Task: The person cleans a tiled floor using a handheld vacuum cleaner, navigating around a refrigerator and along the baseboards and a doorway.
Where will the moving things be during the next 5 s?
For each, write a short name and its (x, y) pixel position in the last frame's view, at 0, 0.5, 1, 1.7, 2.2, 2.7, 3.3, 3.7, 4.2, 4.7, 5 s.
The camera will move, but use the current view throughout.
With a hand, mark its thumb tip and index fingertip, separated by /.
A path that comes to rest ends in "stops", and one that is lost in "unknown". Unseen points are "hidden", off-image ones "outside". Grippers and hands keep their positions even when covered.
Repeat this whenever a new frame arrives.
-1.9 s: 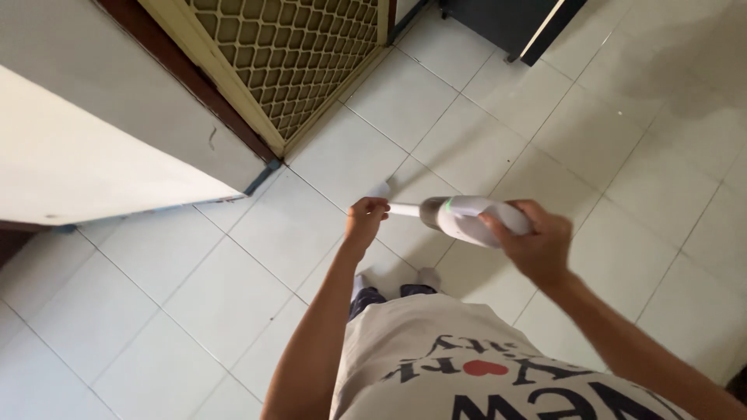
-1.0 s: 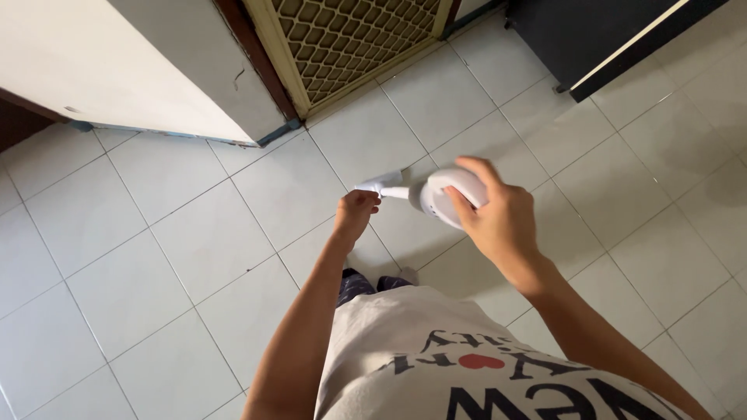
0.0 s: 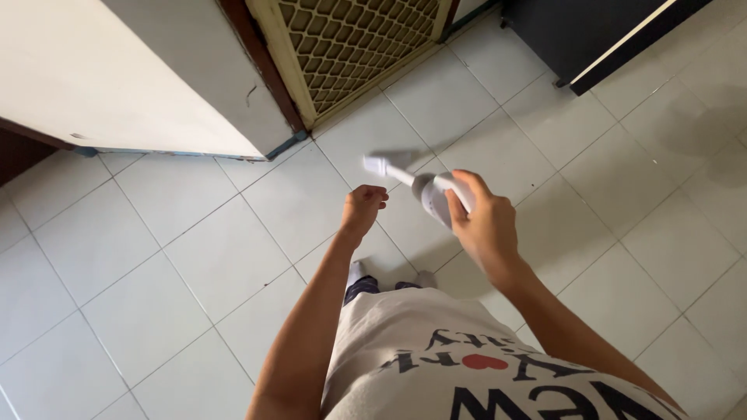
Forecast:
white handheld stick vacuum cleaner: (427, 189) (443, 163) (442, 152) (443, 187) (440, 151) (459, 196) (457, 148) (461, 123) (457, 113) (460, 132) (460, 119)
left hand: (378, 196)/(384, 192) (375, 195)/(383, 193) (380, 194)/(389, 192) (370, 195)/(379, 192) (368, 191)/(375, 189) (378, 177)/(387, 174) (378, 150)/(387, 149) (374, 131)/(382, 134) (378, 130)/(386, 133) (378, 124)/(387, 128) (387, 125)/(395, 128)
right hand: (446, 193)/(454, 173) (462, 165)/(472, 145) (452, 165)/(461, 150) (469, 176)/(478, 158) (456, 168)/(460, 148) (488, 174)/(497, 155) (470, 161)/(480, 149) (480, 123)/(495, 110) (465, 124)/(478, 110) (494, 152)/(500, 120) (471, 147)/(480, 120)

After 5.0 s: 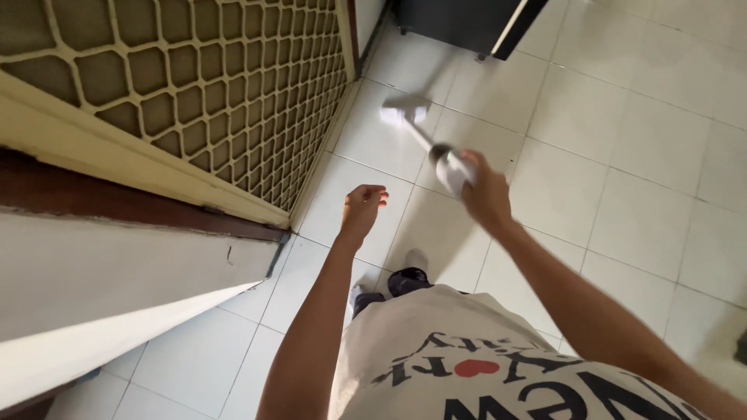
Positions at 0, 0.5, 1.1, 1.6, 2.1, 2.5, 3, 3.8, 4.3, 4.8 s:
white handheld stick vacuum cleaner: (444, 159) (459, 164) (448, 133) (458, 181) (453, 174) (444, 195) (450, 192) (450, 193) (415, 175) (433, 215)
left hand: (377, 193)/(384, 190) (382, 194)/(389, 192) (379, 199)/(386, 197) (379, 196)/(388, 192) (379, 197)/(390, 195) (384, 192)/(393, 192) (389, 191)/(401, 190) (387, 195)/(396, 192) (369, 203)/(377, 199) (365, 206)/(373, 203)
right hand: (467, 179)/(463, 151) (501, 167)/(490, 136) (471, 165)/(468, 135) (494, 202)/(488, 170) (482, 196)/(479, 164) (467, 230)/(466, 201) (483, 217)/(479, 182) (484, 216)/(470, 182) (442, 208)/(431, 182) (472, 224)/(456, 195)

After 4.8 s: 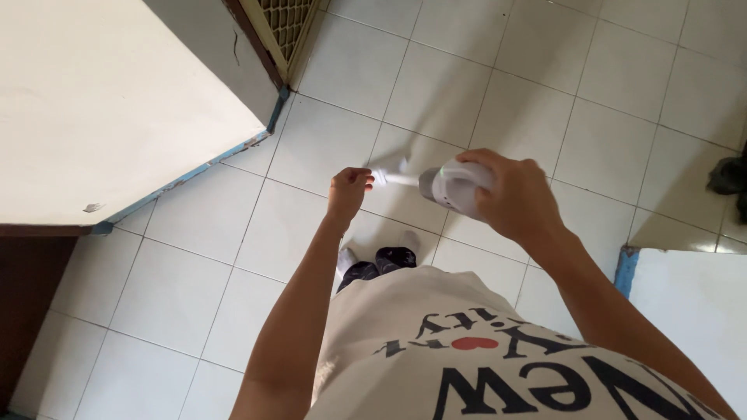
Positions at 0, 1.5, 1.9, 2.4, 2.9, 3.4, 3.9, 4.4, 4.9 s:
white handheld stick vacuum cleaner: (434, 184) (404, 137) (438, 181) (404, 136) (429, 174) (436, 189) (408, 228) (405, 244) (383, 259)
left hand: (361, 177)/(370, 173) (356, 179)/(364, 177) (355, 183)/(365, 180) (358, 186)/(367, 183) (364, 187)/(371, 181) (362, 218)/(370, 211) (347, 248)/(353, 239) (326, 297)/(331, 286) (321, 311)/(325, 297)
right hand: (477, 192)/(458, 162) (427, 171)/(420, 139) (492, 188)/(472, 157) (424, 172)/(417, 144) (456, 180)/(453, 154) (469, 218)/(451, 191) (444, 243)/(428, 222) (429, 246)/(413, 224) (403, 242)/(392, 221)

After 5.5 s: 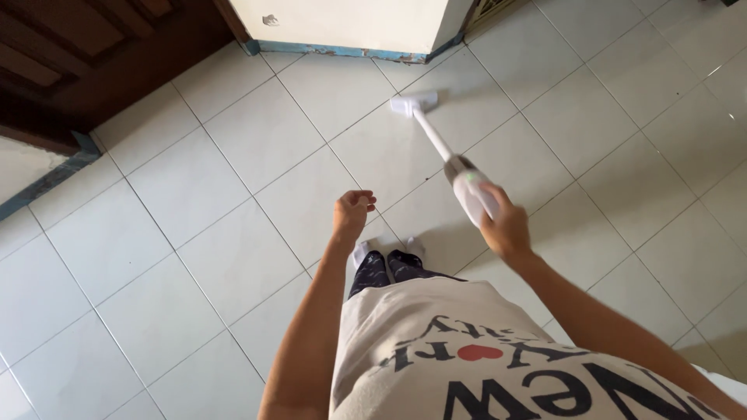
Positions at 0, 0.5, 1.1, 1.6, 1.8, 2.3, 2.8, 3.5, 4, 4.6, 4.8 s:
white handheld stick vacuum cleaner: (461, 174) (448, 147) (438, 137) (451, 182) (432, 155) (441, 166) (412, 132) (429, 175) (422, 152) (404, 153) (417, 166)
left hand: (363, 198)/(371, 194) (365, 190)/(373, 187) (358, 191)/(368, 188) (367, 189)/(376, 187) (366, 192)/(375, 189) (357, 194)/(366, 190) (360, 194)/(368, 190) (352, 201)/(360, 197) (352, 205)/(359, 199) (344, 202)/(352, 197) (346, 202)/(354, 196)
right hand: (487, 209)/(483, 184) (475, 160)/(469, 132) (442, 169)/(447, 178) (482, 173)/(497, 190) (448, 171)/(461, 184) (468, 153)/(491, 183) (430, 138)/(441, 164) (452, 154)/(475, 186) (456, 149)/(469, 163) (435, 165)/(434, 136) (456, 174)/(444, 147)

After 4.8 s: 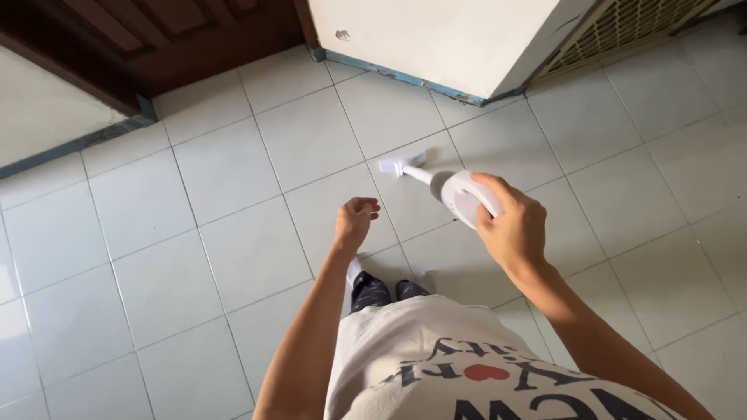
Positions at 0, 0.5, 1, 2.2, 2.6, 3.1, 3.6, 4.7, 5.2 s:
white handheld stick vacuum cleaner: (446, 187) (446, 134) (442, 135) (450, 174) (435, 182) (401, 147) (396, 170) (368, 139) (365, 135)
left hand: (367, 206)/(376, 202) (368, 204)/(378, 200) (373, 198)/(382, 194) (361, 196)/(370, 193) (358, 199)/(367, 195) (343, 206)/(348, 198) (335, 214)/(338, 204) (331, 210)/(334, 200) (328, 212)/(331, 202)
right hand: (481, 203)/(475, 175) (466, 160)/(465, 133) (463, 159)/(461, 131) (482, 192)/(477, 165) (489, 191)/(476, 166) (424, 174)/(429, 170) (413, 144)/(437, 150) (402, 146)/(421, 139) (387, 152)/(399, 160)

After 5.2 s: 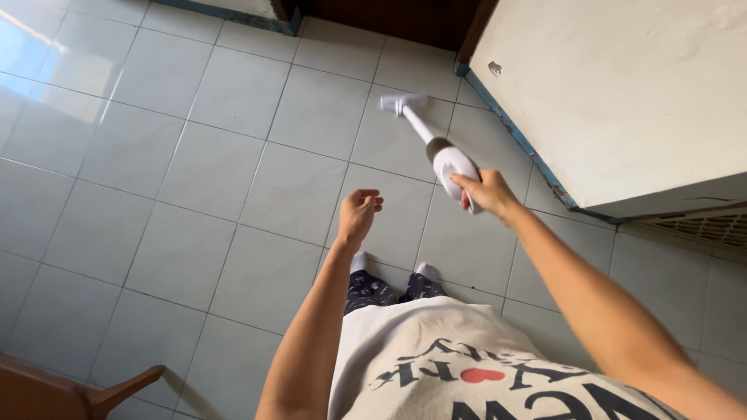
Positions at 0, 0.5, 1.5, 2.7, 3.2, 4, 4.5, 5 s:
right hand: (452, 178)/(458, 191) (445, 169)/(451, 195) (450, 178)/(451, 188) (458, 163)/(472, 140) (463, 179)/(465, 152) (471, 202)/(470, 175) (484, 159)/(478, 126) (476, 190)/(472, 165)

